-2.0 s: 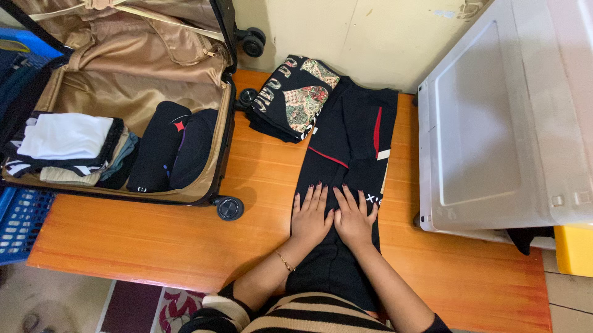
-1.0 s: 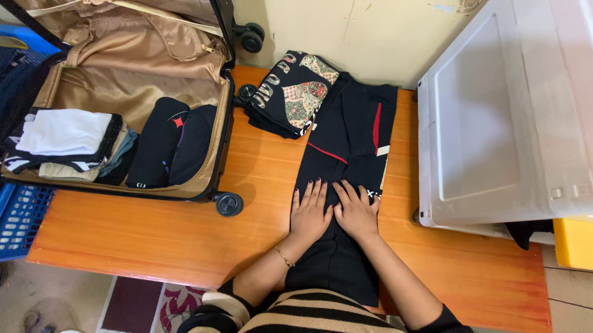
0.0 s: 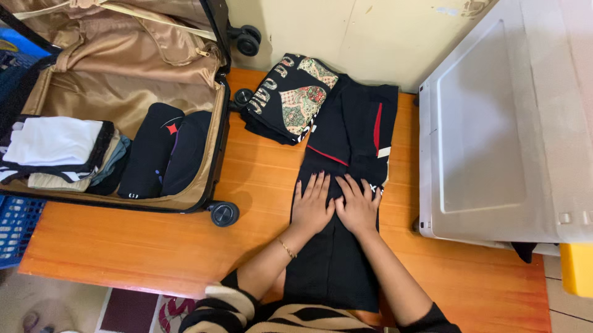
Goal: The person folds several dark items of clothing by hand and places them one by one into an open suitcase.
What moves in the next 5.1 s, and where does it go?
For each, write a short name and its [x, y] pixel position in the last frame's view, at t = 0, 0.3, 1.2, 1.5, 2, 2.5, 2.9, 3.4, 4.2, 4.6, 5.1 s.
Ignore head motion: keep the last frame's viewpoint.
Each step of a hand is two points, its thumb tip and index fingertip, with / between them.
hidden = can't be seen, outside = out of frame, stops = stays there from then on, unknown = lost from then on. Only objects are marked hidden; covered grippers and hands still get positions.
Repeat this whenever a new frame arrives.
left hand: [333, 201]/[327, 175] [337, 177]/[332, 154] [284, 259]/[303, 244] [286, 258]/[296, 256] [290, 243]/[287, 234] [294, 242]/[289, 224] [301, 273]/[308, 239] [293, 259]/[294, 250] [297, 224]/[290, 214] [302, 250]/[302, 240] [293, 235]/[288, 237]
right hand: [340, 199]/[340, 178] [345, 177]/[347, 158] [376, 274]/[364, 255] [369, 277]/[362, 270] [374, 256]/[372, 256] [375, 258]/[389, 247] [344, 272]/[351, 240] [369, 276]/[367, 269] [377, 242]/[384, 232] [362, 270]/[366, 250] [374, 265]/[380, 266]

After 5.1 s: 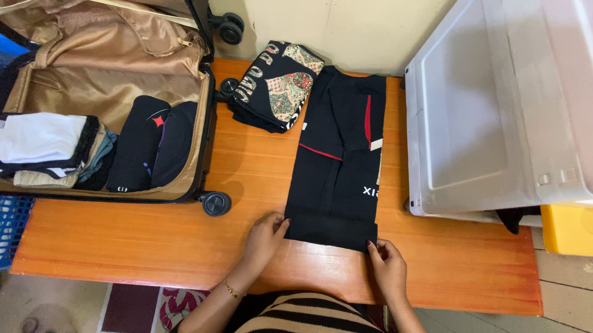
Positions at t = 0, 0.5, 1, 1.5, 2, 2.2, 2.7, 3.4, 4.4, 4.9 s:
black T-shirt with red and cream accents: [339, 160] [340, 159] [338, 168] [336, 175] [336, 174] [336, 172] [337, 176] [336, 194] [337, 197] [343, 196]
left hand: [288, 222]/[282, 224] [290, 231]/[298, 219] [291, 240]/[290, 232] [292, 205]/[285, 209] [291, 207]/[282, 209] [298, 218]/[294, 213] [293, 236]/[292, 224] [298, 210]/[291, 216] [304, 232]/[300, 223] [313, 192]/[307, 199]
right hand: [369, 247]/[375, 247] [361, 250]/[369, 231] [366, 259]/[368, 242] [375, 227]/[376, 226] [373, 224]/[375, 230] [366, 232]/[370, 220] [365, 251]/[362, 233] [336, 250]/[343, 229] [337, 249]/[342, 223] [345, 237]/[342, 208]

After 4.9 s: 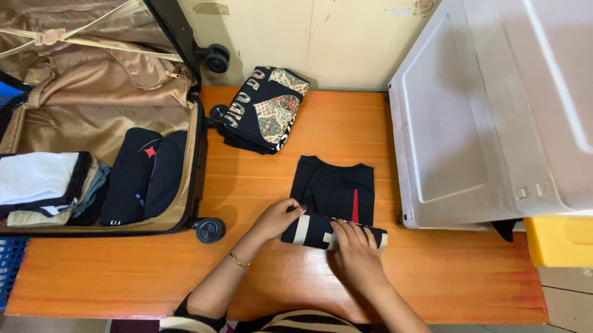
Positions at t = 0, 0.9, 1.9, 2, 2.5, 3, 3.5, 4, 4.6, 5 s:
black T-shirt with red and cream accents: [335, 211] [332, 227] [325, 216] [325, 213] [322, 220] [296, 223] [241, 220] [143, 160] [147, 169] [143, 169]
left hand: [304, 208]/[299, 215] [304, 243]/[300, 226] [305, 182]/[294, 187] [296, 179]/[288, 181] [309, 224]/[304, 212] [279, 220]/[273, 213] [213, 213]/[225, 208] [126, 149]/[121, 169] [140, 154]/[119, 165] [128, 157]/[103, 147]
right hand: [339, 252]/[334, 223] [341, 265]/[329, 226] [329, 238]/[334, 201] [327, 237]/[335, 197] [325, 224]/[327, 210] [304, 230]/[297, 217] [268, 229]/[274, 194] [288, 239]/[295, 210] [284, 220]/[288, 197] [278, 148]/[278, 153]

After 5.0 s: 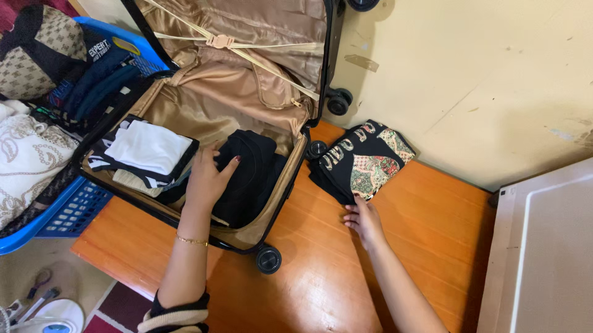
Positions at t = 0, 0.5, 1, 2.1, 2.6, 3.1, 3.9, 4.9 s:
black T-shirt with paisley patchwork print: [365, 160] [373, 167] [379, 182] [430, 311] [408, 297] [408, 307] [408, 311] [408, 313]
black T-shirt with white lettering: [326, 182] [326, 182] [326, 182] [400, 182] [442, 210] stops
left hand: [238, 161]/[220, 144] [251, 207]/[252, 197] [320, 287]/[321, 283] [388, 223]/[378, 198] [398, 235]/[398, 223] [352, 286]/[355, 266] stops
right hand: [358, 198]/[354, 201] [374, 200]/[373, 209] [401, 209]/[394, 221] outside/[451, 322] outside/[404, 320] [407, 323]/[432, 309] [416, 319]/[436, 304] [419, 318]/[436, 302]

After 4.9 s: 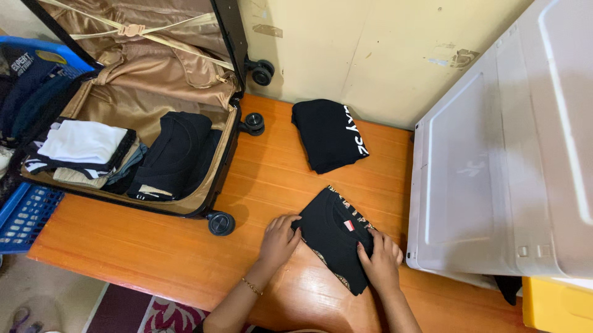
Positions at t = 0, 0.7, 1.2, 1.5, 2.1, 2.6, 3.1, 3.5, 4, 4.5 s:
black T-shirt with paisley patchwork print: [337, 237] [338, 237] [329, 243] [328, 235] [302, 252] [303, 248] [312, 187] stops
left hand: [299, 230]/[297, 217] [299, 230]/[298, 218] [297, 236]/[296, 221] [292, 235]/[290, 228] [270, 243]/[273, 234] [278, 228]/[278, 216] [299, 107]/[303, 92] [310, 197]/[304, 172] [277, 224]/[260, 203] [268, 246]/[273, 232]
right hand: [358, 246]/[370, 230] [357, 247]/[370, 232] [342, 253]/[358, 239] [309, 263]/[318, 248] [297, 251]/[320, 242] [339, 251]/[340, 253] [340, 278]/[336, 274] [356, 243]/[356, 240] [335, 231]/[347, 224] [350, 259]/[359, 235]

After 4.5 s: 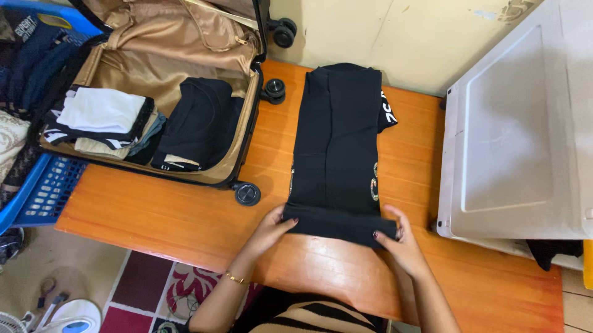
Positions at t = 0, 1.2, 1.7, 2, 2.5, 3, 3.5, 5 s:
left hand: [295, 220]/[300, 206] [309, 251]/[308, 220] [296, 248]/[298, 231] [293, 241]/[294, 230] [295, 205]/[291, 198] [307, 206]/[306, 199] [301, 226]/[305, 208] [299, 229]/[300, 218]
right hand: [379, 232]/[389, 208] [332, 253]/[343, 222] [363, 254]/[365, 229] [377, 250]/[373, 236] [376, 214]/[380, 215] [378, 215]/[370, 201] [365, 234]/[363, 208] [372, 238]/[369, 218]

